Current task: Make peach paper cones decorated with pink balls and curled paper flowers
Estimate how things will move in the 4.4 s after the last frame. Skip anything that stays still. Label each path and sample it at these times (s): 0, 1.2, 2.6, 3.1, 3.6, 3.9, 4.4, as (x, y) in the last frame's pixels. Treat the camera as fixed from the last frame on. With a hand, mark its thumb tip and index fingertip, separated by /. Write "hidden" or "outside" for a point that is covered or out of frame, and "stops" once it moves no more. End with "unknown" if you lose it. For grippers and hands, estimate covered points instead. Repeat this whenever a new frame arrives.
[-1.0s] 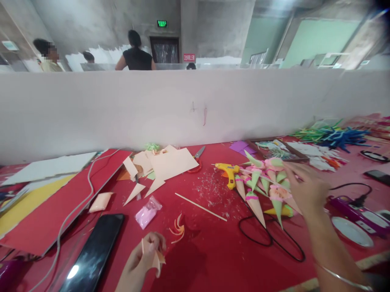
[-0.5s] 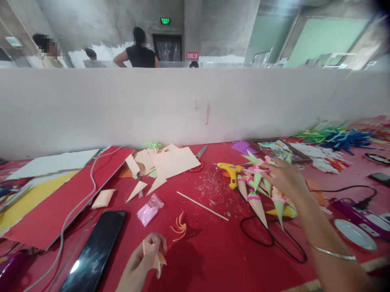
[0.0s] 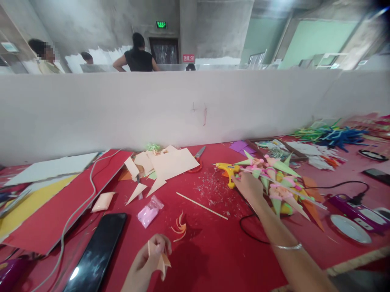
yellow hot glue gun: (229, 171) (205, 179) (206, 182) stops
bunch of peach paper petals: (161, 260) (161, 274) (180, 236) (198, 223) (191, 226) (190, 227) (189, 229)
left hand: (163, 242)/(165, 254) (161, 253)/(165, 263) (187, 241)/(191, 224) (183, 242)/(178, 240) (180, 237)/(182, 239) stops
right hand: (233, 177)/(237, 179) (209, 187)/(210, 182) (187, 235)/(182, 237) (200, 214)/(199, 217) (193, 220)/(194, 225) (193, 222)/(194, 226) (193, 225)/(190, 228)

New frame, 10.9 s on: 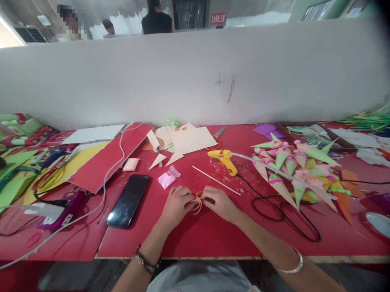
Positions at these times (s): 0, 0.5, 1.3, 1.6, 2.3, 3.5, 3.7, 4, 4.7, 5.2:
yellow hot glue gun: (223, 157) (223, 157) (223, 157) (223, 157) (223, 157) (223, 157) (223, 157) (222, 157) (212, 165) (208, 171)
peach paper cone: (158, 160) (158, 160) (158, 160) (158, 160) (158, 160) (167, 158) (170, 172) (174, 182) (177, 173) (180, 178)
bunch of peach paper petals: (199, 202) (198, 202) (200, 202) (200, 202) (200, 199) (203, 192) stops
curled peach paper flower: (197, 204) (197, 203) (197, 202) (197, 202) (197, 198) (200, 192) stops
left hand: (196, 201)/(194, 203) (194, 204)/(193, 205) (197, 209)/(194, 199) (201, 216)/(197, 186) (195, 203)/(193, 186) (172, 163)/(164, 159) (178, 174)/(174, 174) (181, 187)/(178, 180) (177, 177)/(178, 172) (179, 179)/(179, 174)
right hand: (202, 200)/(201, 205) (202, 200)/(204, 206) (202, 200)/(200, 202) (202, 200)/(203, 202) (205, 196)/(203, 198) (222, 178)/(222, 180) (226, 171)/(231, 160) (226, 167)/(225, 160) (209, 177)/(216, 174) (208, 182)/(212, 177)

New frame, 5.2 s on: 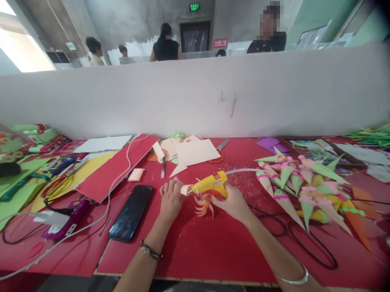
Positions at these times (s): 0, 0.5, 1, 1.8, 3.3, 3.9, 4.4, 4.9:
yellow hot glue gun: (212, 184) (213, 184) (213, 180) (209, 183) (214, 184) (216, 175) (233, 168) (235, 169)
left hand: (183, 192)/(183, 186) (179, 191)/(180, 187) (181, 192)/(181, 187) (184, 196)/(184, 194) (185, 194)/(185, 190) (184, 195)/(182, 187) (182, 195)/(180, 191) (185, 197)/(181, 193)
right hand: (212, 195)/(216, 191) (219, 192)/(220, 191) (223, 188)/(221, 180) (221, 190)/(218, 182) (226, 193)/(222, 189) (228, 184)/(223, 172) (236, 175)/(236, 168) (236, 180)/(240, 174)

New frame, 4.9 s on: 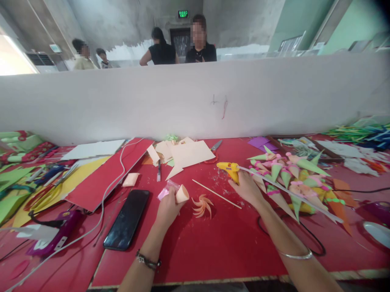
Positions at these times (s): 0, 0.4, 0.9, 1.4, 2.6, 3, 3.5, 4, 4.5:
peach paper cone: (181, 195) (177, 192) (177, 191) (178, 191) (178, 205) stops
bunch of peach paper petals: (205, 206) (205, 206) (203, 205) (202, 206) (205, 221) (200, 213) (195, 206) (200, 213) (204, 217)
curled peach paper flower: (202, 206) (202, 206) (201, 206) (200, 207) (204, 222) (199, 213) (194, 206) (199, 213) (203, 216)
left hand: (183, 199)/(179, 195) (181, 194)/(177, 189) (181, 194)/(173, 184) (181, 194)/(174, 184) (205, 235)/(213, 213) (212, 220)/(208, 214) (199, 209)/(198, 198) (205, 223)/(203, 194) (204, 229)/(209, 214)
right hand: (231, 179)/(235, 173) (233, 193)/(232, 186) (204, 202)/(200, 201) (205, 202)/(201, 204) (206, 209)/(203, 213) (208, 199)/(203, 196) (196, 221)/(193, 198) (197, 220)/(193, 211) (203, 224)/(199, 220)

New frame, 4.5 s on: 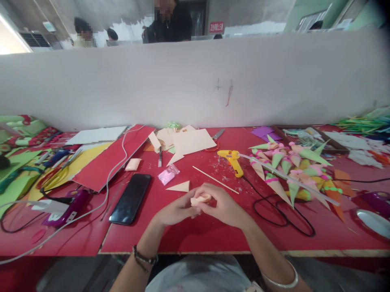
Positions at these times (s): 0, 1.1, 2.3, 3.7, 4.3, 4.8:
bunch of peach paper petals: (201, 199) (201, 192) (197, 192) stops
curled peach paper flower: (200, 199) (201, 192) (197, 192) stops
left hand: (201, 209)/(206, 196) (198, 199)/(197, 186) (192, 194)/(191, 183) (193, 191)/(195, 193) (188, 188)/(194, 193) (192, 190)/(194, 192)
right hand: (200, 204)/(196, 201) (201, 200)/(194, 188) (203, 187)/(202, 186) (205, 186)/(204, 185) stops

